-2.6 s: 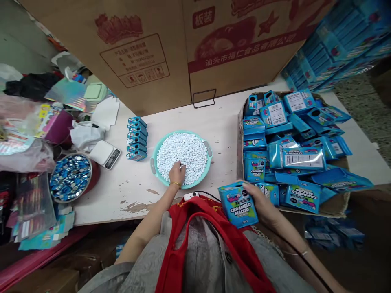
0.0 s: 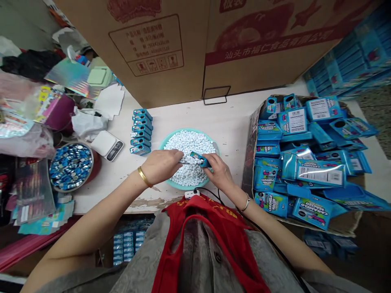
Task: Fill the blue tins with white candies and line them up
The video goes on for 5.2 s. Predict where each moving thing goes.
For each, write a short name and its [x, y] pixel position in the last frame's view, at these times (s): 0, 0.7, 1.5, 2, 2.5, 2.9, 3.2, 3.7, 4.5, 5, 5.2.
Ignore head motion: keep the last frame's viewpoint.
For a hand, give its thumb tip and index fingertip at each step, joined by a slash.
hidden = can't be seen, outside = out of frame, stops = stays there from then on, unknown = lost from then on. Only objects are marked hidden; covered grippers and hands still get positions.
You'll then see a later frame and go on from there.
metal scoop: [190, 160] [184, 161] [190, 158] [176, 155] [185, 164] [186, 161] [191, 159] [189, 154] [137, 159] [137, 150] [154, 161]
blue candy tin: [200, 160] [217, 156] [203, 158] [205, 158] [214, 157] [212, 157] [203, 159] [195, 162] [132, 166] [139, 154] [140, 152]
blue candy tin: [266, 175] [266, 175] [266, 175] [266, 175] [266, 175] [266, 175] [266, 175] [266, 175] [266, 175] [234, 192] [216, 201]
left hand: [183, 165]/[181, 162] [183, 164]/[183, 161] [181, 164]/[181, 159] [168, 162]/[166, 161] [187, 167]/[187, 164] [179, 165]/[179, 160] [182, 163]/[181, 160] [181, 166]/[183, 150] [131, 170]/[130, 165] [139, 158]/[132, 149] [147, 169]/[149, 164]
right hand: [205, 167]/[200, 156] [217, 162]/[217, 152] [208, 165]/[203, 154] [209, 165]/[206, 155] [214, 163]/[215, 153] [213, 164]/[212, 154] [206, 166]/[202, 156] [196, 168]/[196, 158] [267, 187]/[271, 177] unknown

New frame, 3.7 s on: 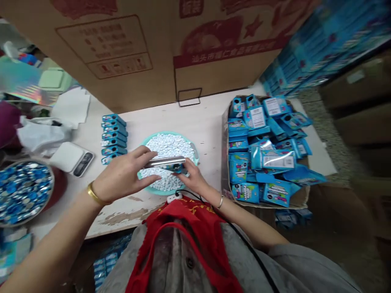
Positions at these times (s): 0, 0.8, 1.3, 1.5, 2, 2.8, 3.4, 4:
metal scoop: [166, 161] [113, 172] [113, 162] [134, 172] [165, 176] [165, 170] [169, 166] [165, 167]
blue candy tin: [176, 168] [110, 180] [117, 165] stops
blue candy tin: [239, 166] [239, 166] [212, 191] [195, 205] [176, 170] [192, 158] [179, 167] [192, 157]
left hand: [159, 174]/[160, 157] [107, 185]/[106, 180] [116, 170]/[107, 161] [125, 181]/[127, 176] [164, 181]/[165, 178] [158, 175]/[159, 168] [156, 171]/[164, 165] [162, 172]/[164, 169]
right hand: [176, 173]/[176, 163] [243, 181]/[246, 171] unknown

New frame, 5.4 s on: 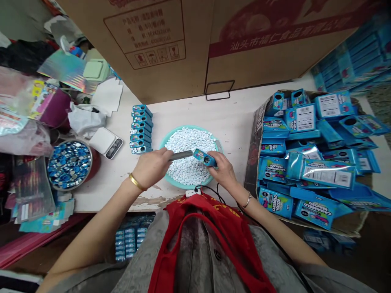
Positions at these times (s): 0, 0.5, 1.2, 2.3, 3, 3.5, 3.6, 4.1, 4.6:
metal scoop: [181, 155] [187, 162] [194, 161] [190, 163] [196, 163] [185, 160] [164, 158] [141, 157] [164, 173]
blue candy tin: [205, 158] [219, 154] [203, 160] [218, 155] [202, 162] [184, 168] [166, 167] [141, 161] [142, 156]
blue candy tin: [294, 166] [294, 166] [294, 166] [294, 166] [294, 166] [294, 166] [294, 166] [303, 158] [250, 162]
left hand: [169, 162]/[170, 160] [187, 165]/[189, 159] [182, 165]/[184, 160] [183, 168]/[183, 163] [188, 164]/[187, 166] [177, 172]/[176, 165] [162, 172]/[160, 164] [138, 165]/[136, 161] [158, 178]/[159, 174]
right hand: [209, 164]/[206, 154] [215, 161]/[220, 152] [208, 166]/[203, 156] [216, 162]/[219, 153] [203, 168]/[203, 158] [198, 171]/[200, 155] [229, 159]/[234, 146] [290, 161]/[309, 151] [252, 165]/[256, 157]

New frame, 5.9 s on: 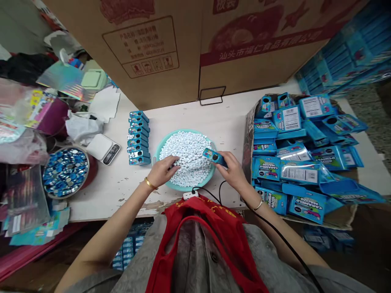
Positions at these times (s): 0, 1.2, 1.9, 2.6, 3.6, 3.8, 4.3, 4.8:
metal scoop: [185, 164] [183, 162] [187, 162] [171, 168] [191, 161] [195, 160] [175, 163] [187, 164]
blue candy tin: [214, 156] [209, 157] [202, 160] [211, 156] [201, 160] [200, 162] [211, 156] [218, 156]
left hand: [180, 167]/[181, 161] [181, 166]/[183, 163] [178, 166]/[180, 162] [166, 170]/[166, 169] [181, 165]/[181, 162] [183, 162]/[185, 163] [172, 167]/[172, 166] [182, 167]/[183, 163]
right hand: [215, 163]/[215, 154] [211, 164]/[211, 154] [206, 167]/[202, 157] [213, 163]/[212, 153] [205, 167]/[200, 157] [203, 168]/[199, 158] [214, 165]/[212, 154] [217, 163]/[219, 154]

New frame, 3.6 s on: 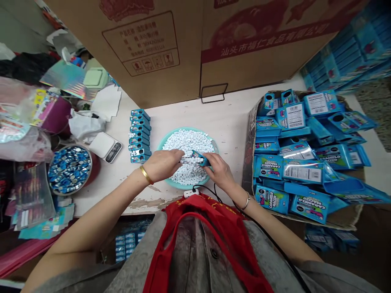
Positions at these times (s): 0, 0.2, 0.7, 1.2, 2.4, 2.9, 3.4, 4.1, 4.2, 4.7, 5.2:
metal scoop: [191, 160] [194, 159] [175, 162] [187, 162] [191, 163] [135, 178] [136, 163] [186, 166] [187, 166] [185, 163] [192, 161]
blue candy tin: [200, 159] [200, 160] [209, 153] [214, 154] [196, 172] [128, 192] [132, 170] [138, 164] stops
blue candy tin: [272, 199] [272, 199] [272, 199] [272, 199] [272, 199] [270, 198] [269, 187] [225, 189] [226, 180] [210, 159] [198, 161]
left hand: [180, 164]/[181, 160] [182, 160]/[184, 161] [172, 166]/[172, 164] [183, 166]/[183, 162] [181, 174]/[181, 165] [133, 189]/[131, 184] [137, 172]/[129, 164] [187, 170]/[188, 168] [187, 169]/[187, 167] [178, 168]/[179, 164] [184, 164]/[184, 166]
right hand: [205, 166]/[200, 155] [203, 167]/[199, 156] [214, 164]/[212, 152] [217, 161]/[219, 152] [187, 176]/[186, 165] [259, 192]/[261, 189] [263, 188]/[270, 175] [227, 181]/[227, 174] [229, 175]/[230, 168] [212, 165]/[210, 155] [205, 168]/[197, 157]

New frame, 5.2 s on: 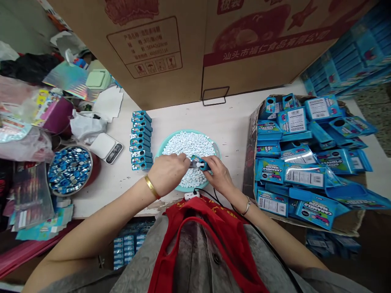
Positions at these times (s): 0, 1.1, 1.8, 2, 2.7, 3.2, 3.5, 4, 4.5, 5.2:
metal scoop: [194, 164] [186, 163] [184, 156] [175, 165] [188, 163] [195, 161] [172, 160] [188, 165] [193, 161] [193, 168]
blue candy tin: [200, 164] [211, 160] [204, 162] [213, 157] [212, 159] [200, 162] [207, 158] [217, 156] [206, 159] [190, 177]
left hand: [186, 166]/[186, 168] [177, 167]/[180, 163] [172, 162]/[171, 161] [171, 169]/[170, 168] [180, 168]/[181, 163] [184, 163]/[186, 165] [166, 165]/[164, 164] [188, 167]/[189, 164] [184, 167]/[183, 163] [183, 184]/[184, 167]
right hand: [207, 170]/[199, 159] [214, 165]/[211, 156] [209, 168]/[203, 158] [215, 164]/[214, 155] [215, 165]/[213, 156] [205, 169]/[199, 159] [211, 165]/[209, 156] [217, 163]/[219, 155] [210, 166]/[205, 156] [188, 181]/[187, 170]

